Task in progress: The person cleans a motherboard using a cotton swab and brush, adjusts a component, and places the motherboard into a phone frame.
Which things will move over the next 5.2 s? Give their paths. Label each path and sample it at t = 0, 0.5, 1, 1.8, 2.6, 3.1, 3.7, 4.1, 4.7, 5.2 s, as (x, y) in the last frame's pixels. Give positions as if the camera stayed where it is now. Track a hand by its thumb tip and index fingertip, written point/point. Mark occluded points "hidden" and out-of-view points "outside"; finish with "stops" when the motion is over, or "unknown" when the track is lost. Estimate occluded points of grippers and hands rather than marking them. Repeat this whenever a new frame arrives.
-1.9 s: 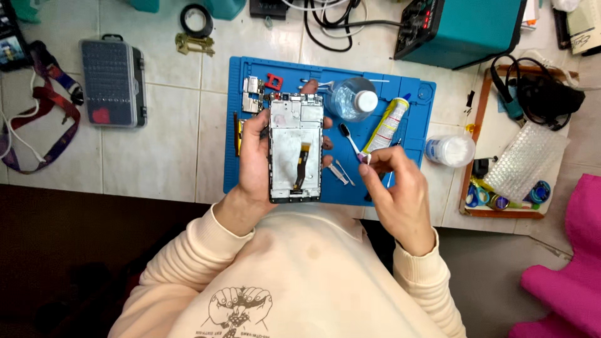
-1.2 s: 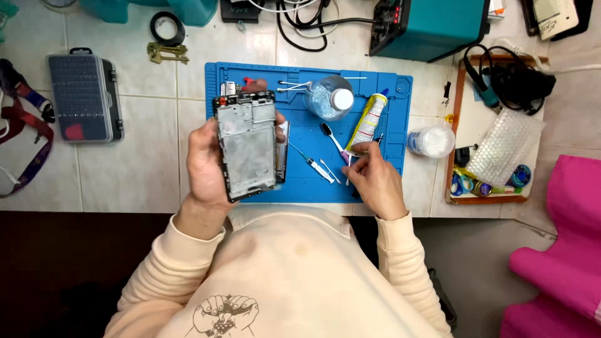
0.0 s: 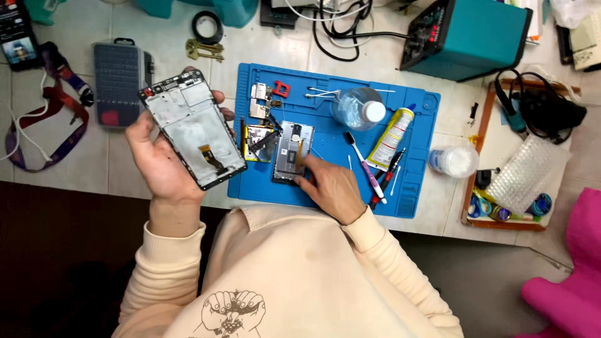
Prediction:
phone frame with silver interior: (193, 130) (208, 134) (235, 137) (218, 132) (216, 127) (271, 151) (292, 167) (306, 171) (309, 170) (312, 176)
green motherboard with metal shields: (260, 101) (260, 101) (260, 101) (258, 98) (293, 146) (282, 164) (325, 156) (328, 153) (329, 141) (315, 160)
silver phone back cover: (292, 152) (296, 156) (302, 136) stops
left hand: (148, 112)/(195, 79) (168, 114)/(211, 84) (205, 111)/(244, 97) (182, 110)/(231, 86) (178, 105)/(225, 74) (277, 150)/(290, 105) (300, 140)/(330, 127) (324, 165)/(324, 147) (279, 127)/(330, 126) (292, 132)/(339, 133)
right hand: (298, 178)/(300, 167) (303, 185)/(317, 176) (293, 160)/(301, 154) (256, 120)/(266, 81) (286, 175)/(296, 124) (283, 190)/(301, 134) (327, 174)/(342, 123) (338, 175)/(333, 120) (325, 167)/(340, 124) (327, 177)/(333, 127)

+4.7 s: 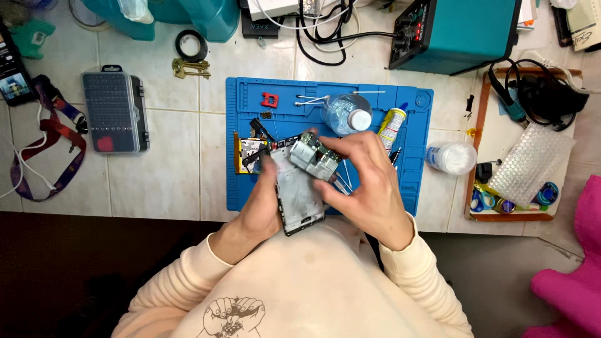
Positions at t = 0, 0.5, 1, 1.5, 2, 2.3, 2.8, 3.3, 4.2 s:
phone frame with silver interior: (298, 186) (302, 191) (285, 177) (281, 177) (281, 181) (286, 189) (295, 190) (301, 191) (307, 194)
green motherboard with metal shields: (315, 157) (304, 174) (289, 162) (289, 164) (290, 170) (293, 181) (296, 180) (301, 183) (312, 189)
white cotton swab: (347, 174) (347, 174) (347, 174) (347, 174) (347, 174) (346, 166) (360, 189) (368, 194) hidden
left hand: (264, 147)/(316, 140) (278, 149)/(327, 145) (259, 138)/(299, 129) (248, 137)/(306, 139) (247, 143)/(302, 143) (255, 153)/(311, 142) (267, 150)/(324, 151) (279, 148)/(314, 149) (290, 183)/(325, 145)
right hand: (313, 183)/(324, 139) (313, 195)/(315, 145) (374, 180)/(375, 178) (376, 193)/(380, 189) (347, 179)/(350, 172) (343, 166)/(351, 163) (364, 174)/(356, 159) (377, 178)/(374, 177) (319, 195)/(330, 162)

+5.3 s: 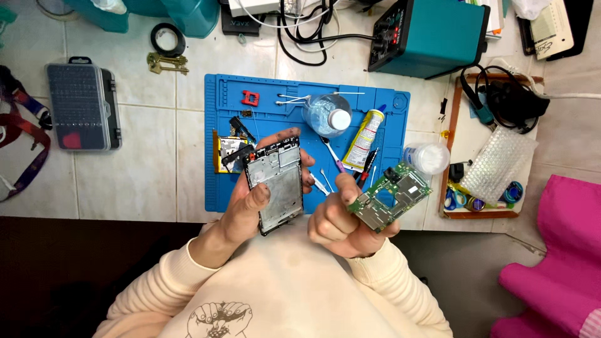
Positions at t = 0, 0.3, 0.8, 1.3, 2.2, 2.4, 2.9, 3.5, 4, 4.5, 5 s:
green motherboard with metal shields: (390, 197) (374, 203) (293, 193) (291, 182) (287, 178) (288, 181) (292, 186) stops
white cotton swab: hidden hidden hidden (367, 189) (378, 189) (361, 188) (342, 186) (338, 189) (338, 191) (334, 196) (328, 201)
left hand: (258, 195)/(299, 130) (273, 187)/(293, 130) (264, 192)/(302, 137) (263, 165)/(315, 149) (257, 175)/(299, 132) (263, 156)/(308, 151) (282, 174)/(305, 142) (281, 179)/(311, 145) (273, 183)/(310, 149) (286, 169)/(320, 142) (274, 174)/(315, 144)
right hand: (404, 233)/(350, 200) (364, 208)/(341, 193) (304, 202)/(310, 168) (350, 187)/(345, 186) (368, 176)/(351, 178) (348, 180)/(344, 175) (326, 178)/(330, 173) (324, 178)/(325, 177) (323, 179)/(324, 178) (319, 184)/(324, 184) (314, 189)/(318, 189)

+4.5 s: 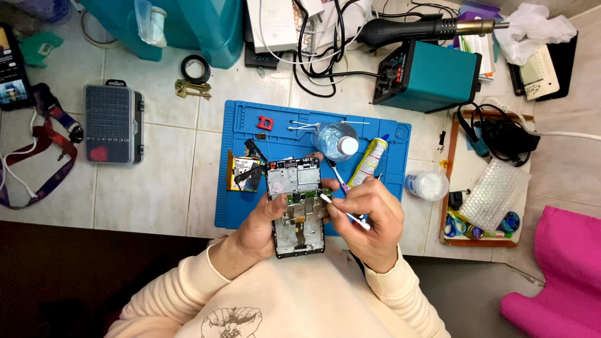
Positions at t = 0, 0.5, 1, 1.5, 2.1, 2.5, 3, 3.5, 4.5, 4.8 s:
white cotton swab: (346, 212) (341, 217) (334, 217) (334, 216) (334, 218) (333, 220) (336, 218) (332, 219) (355, 210) (340, 213)
left hand: (303, 188)/(332, 166) (293, 192)/(328, 167) (297, 193)/(332, 167) (297, 200)/(332, 170) (299, 203)/(330, 169) (301, 203)/(330, 169) (302, 203)/(328, 171) (302, 202)/(328, 172) (299, 174)/(326, 160) (283, 199)/(319, 164)
right hand: (329, 204)/(334, 204) (325, 207)/(329, 208) (318, 209)/(321, 208) (318, 208)/(321, 208) (318, 208)/(322, 209) (317, 209)/(320, 210) (318, 206)/(323, 208) (315, 208)/(319, 209) (339, 197)/(344, 202) (328, 202)/(337, 208)

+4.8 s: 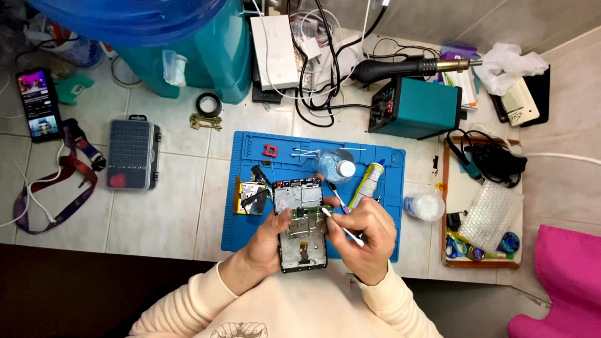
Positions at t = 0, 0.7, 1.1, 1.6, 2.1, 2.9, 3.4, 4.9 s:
phone frame with silver interior: (300, 224) (301, 224) (301, 225) (302, 224) (301, 224) (293, 216) (296, 216) (275, 206)
green motherboard with metal shields: (308, 223) (309, 221) (308, 221) (310, 221) (309, 221) (303, 211) (306, 214) (285, 202)
white cotton swab: (343, 227) (342, 228) (345, 227) (346, 229) (341, 228) (369, 210) (359, 214) (324, 199)
left hand: (290, 214)/(321, 183) (291, 214)/(320, 182) (289, 215)/(321, 181) (290, 214)/(322, 182) (289, 213)/(321, 181) (280, 194)/(318, 187) (302, 187)/(320, 176) (255, 189)/(290, 163)
right hand: (331, 217)/(339, 222) (329, 219)/(340, 224) (334, 215)/(345, 224) (333, 218)/(344, 226) (330, 218)/(339, 224) (360, 202)/(362, 210) (349, 215)/(356, 215) (389, 200)/(390, 200)

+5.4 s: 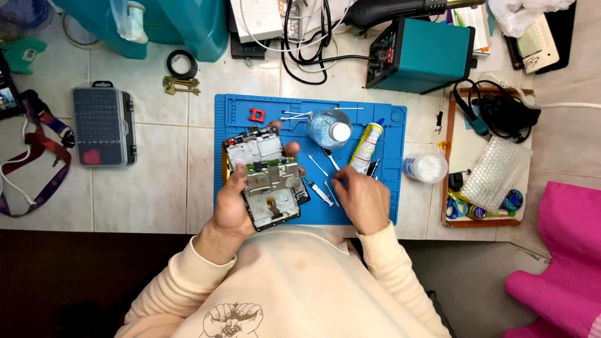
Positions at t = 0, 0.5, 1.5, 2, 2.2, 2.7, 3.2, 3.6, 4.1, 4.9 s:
phone frame with silver interior: (262, 179) (243, 175) (271, 192) (293, 200) (294, 204) (297, 200) (299, 198) (294, 200) (295, 198) (299, 199)
green motherboard with metal shields: (272, 175) (254, 171) (286, 189) (314, 199) (314, 204) (320, 202) (321, 196) (313, 203) (316, 200) (320, 210)
white cotton swab: (318, 165) (318, 165) (322, 177) (369, 175) (327, 176) (323, 172) (322, 171) (342, 158) (330, 168) (334, 173)
left hand: (243, 165)/(270, 130) (218, 164)/(252, 128) (260, 176)/(292, 149) (305, 179)/(330, 163) (312, 194)/(321, 164) (315, 208)/(322, 154) (319, 210)/(321, 154) (311, 196)/(327, 161) (314, 201)/(328, 160) (315, 212)/(329, 158)
right hand: (335, 185)/(339, 181) (358, 176)/(362, 175) (322, 176)/(323, 171) (347, 173)/(365, 171) (307, 172)/(322, 175) (310, 165)/(313, 162) (310, 165)/(321, 173) (333, 157)/(339, 158) (319, 164)/(323, 162) (319, 166)/(326, 173)

